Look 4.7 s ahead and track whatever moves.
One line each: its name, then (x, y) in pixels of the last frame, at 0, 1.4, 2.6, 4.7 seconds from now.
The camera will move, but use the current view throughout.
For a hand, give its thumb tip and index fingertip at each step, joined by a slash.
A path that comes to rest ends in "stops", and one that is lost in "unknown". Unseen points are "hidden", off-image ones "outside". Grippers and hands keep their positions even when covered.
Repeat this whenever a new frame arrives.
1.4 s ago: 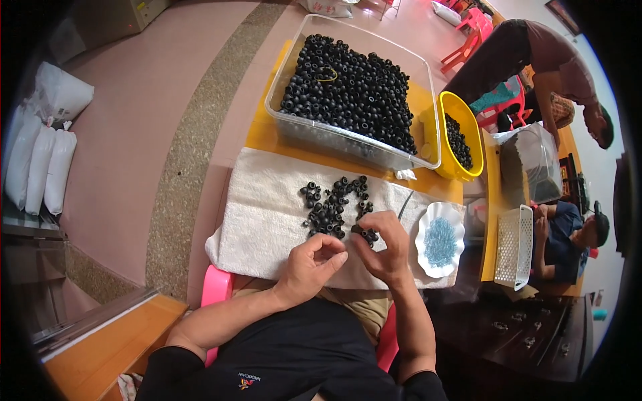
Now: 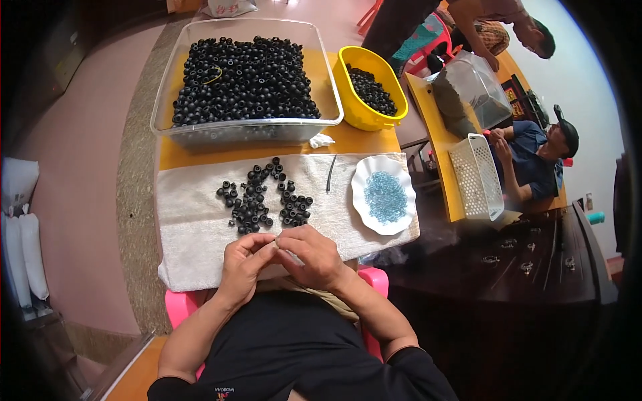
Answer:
right hand: (278, 251)/(279, 240) (374, 215)/(372, 203) (369, 204)/(371, 200) (379, 197)/(381, 191)

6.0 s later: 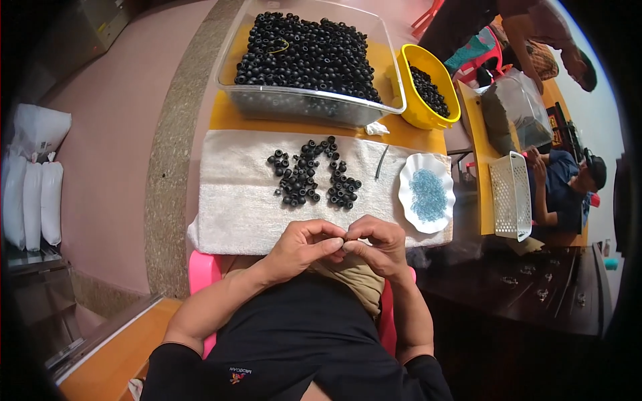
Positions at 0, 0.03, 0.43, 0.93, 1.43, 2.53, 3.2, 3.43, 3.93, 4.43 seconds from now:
small black plastic cap: hidden hidden hidden hidden hidden hidden hidden hidden (335, 180) (330, 206)
left hand: (337, 241)/(345, 236) (337, 241)/(345, 235) (335, 242)/(340, 236) (335, 242)/(333, 234) (333, 236)/(338, 227) (334, 235)/(339, 229) (336, 237)/(340, 231) (335, 237)/(339, 230) (333, 234)/(337, 227) (330, 234)/(334, 206)
right hand: (346, 245)/(349, 238) (346, 245)/(348, 239) (341, 247)/(341, 241) (339, 246)/(338, 240) (352, 211)/(349, 200) (342, 191)/(342, 180) (326, 172)/(322, 162) (329, 174)/(327, 167) (342, 186)/(340, 178) (334, 212)/(335, 204)

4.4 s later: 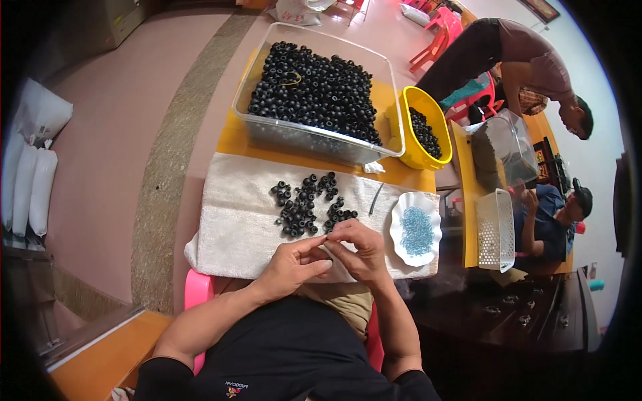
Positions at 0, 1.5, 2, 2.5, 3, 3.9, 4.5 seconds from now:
small black plastic cap: (327, 239) hidden hidden hidden (334, 261) (330, 266) hidden
left hand: (325, 264)/(330, 238) (323, 262)/(327, 240) (320, 263)/(325, 240) (322, 263)/(327, 241) (326, 266)/(322, 247) (328, 276)/(323, 258) (326, 269)/(317, 255)
right hand: (330, 244)/(332, 237) (329, 246)/(328, 239) (329, 248)/(328, 241) (330, 248)/(328, 238) (339, 264)/(335, 259) (336, 272)/(334, 269) (332, 268)/(325, 255)

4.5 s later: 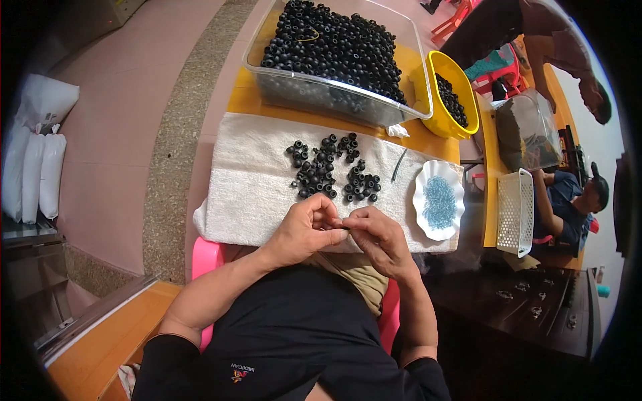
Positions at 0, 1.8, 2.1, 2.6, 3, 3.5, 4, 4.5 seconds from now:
black plastic bead: hidden (346, 227) (349, 230) (354, 234) (390, 216) (398, 210) (427, 192) (454, 162)
left hand: (344, 237)/(335, 221) (342, 235)/(333, 221) (341, 236)/(333, 225) (344, 236)/(342, 227) (414, 339)/(439, 324) outside/(494, 395) (397, 237)/(409, 224) (350, 214)/(354, 203)
right hand: (351, 236)/(344, 222) (341, 233)/(352, 215) (341, 234)/(349, 216) (348, 239)/(360, 219) (382, 219)/(396, 205) (390, 215)/(400, 203) (423, 196)/(430, 186) (450, 166)/(458, 156)

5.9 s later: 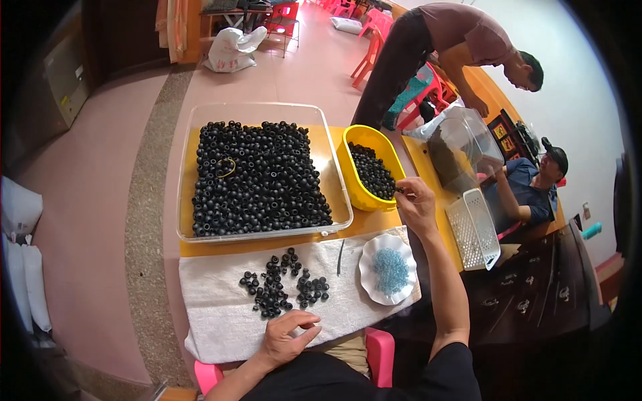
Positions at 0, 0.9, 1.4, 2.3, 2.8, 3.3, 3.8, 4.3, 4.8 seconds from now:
black plastic bead: hidden hidden hidden (306, 307) (308, 311) (315, 315) stops
left hand: (318, 329)/(316, 320) (318, 325)/(316, 312) (315, 320)/(313, 311) (304, 313)/(305, 303) (306, 316)/(303, 310) (309, 318)/(307, 312) (317, 323)/(314, 317) stops
right hand: (399, 193)/(399, 185) (318, 274)/(314, 266) (310, 273)/(307, 266) (311, 310)/(308, 305) (312, 318)/(314, 309) (324, 320)/(327, 313) (379, 280)/(379, 271) (377, 277)/(376, 273) (374, 277)/(373, 272)

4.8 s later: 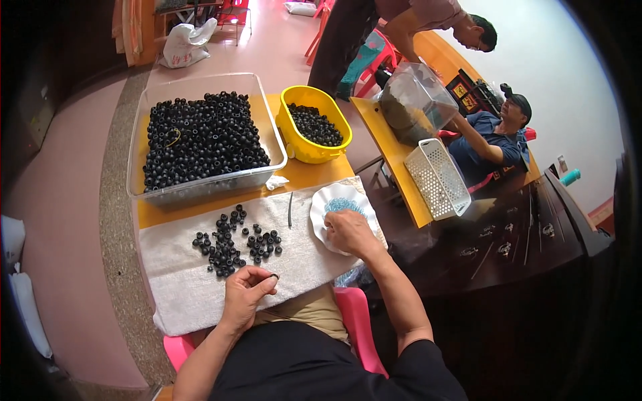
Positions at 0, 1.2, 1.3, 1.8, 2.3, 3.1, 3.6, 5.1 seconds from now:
tiny translucent blue bead: hidden (329, 220) (330, 221) (315, 256) hidden hidden hidden (299, 261)
left hand: (272, 280)/(268, 275) (272, 280)/(271, 275) (271, 279)/(272, 273) (308, 258)/(312, 259) (304, 261)/(310, 265) (299, 261)/(309, 265) (298, 262)/(307, 268) (294, 263)/(300, 270)
right hand: (332, 230)/(331, 226) (331, 224)/(331, 217) (332, 224)/(333, 217) (322, 259)/(323, 252) (314, 267)/(317, 262) (306, 261)/(307, 258) (305, 263)/(307, 258) (303, 263)/(298, 261)

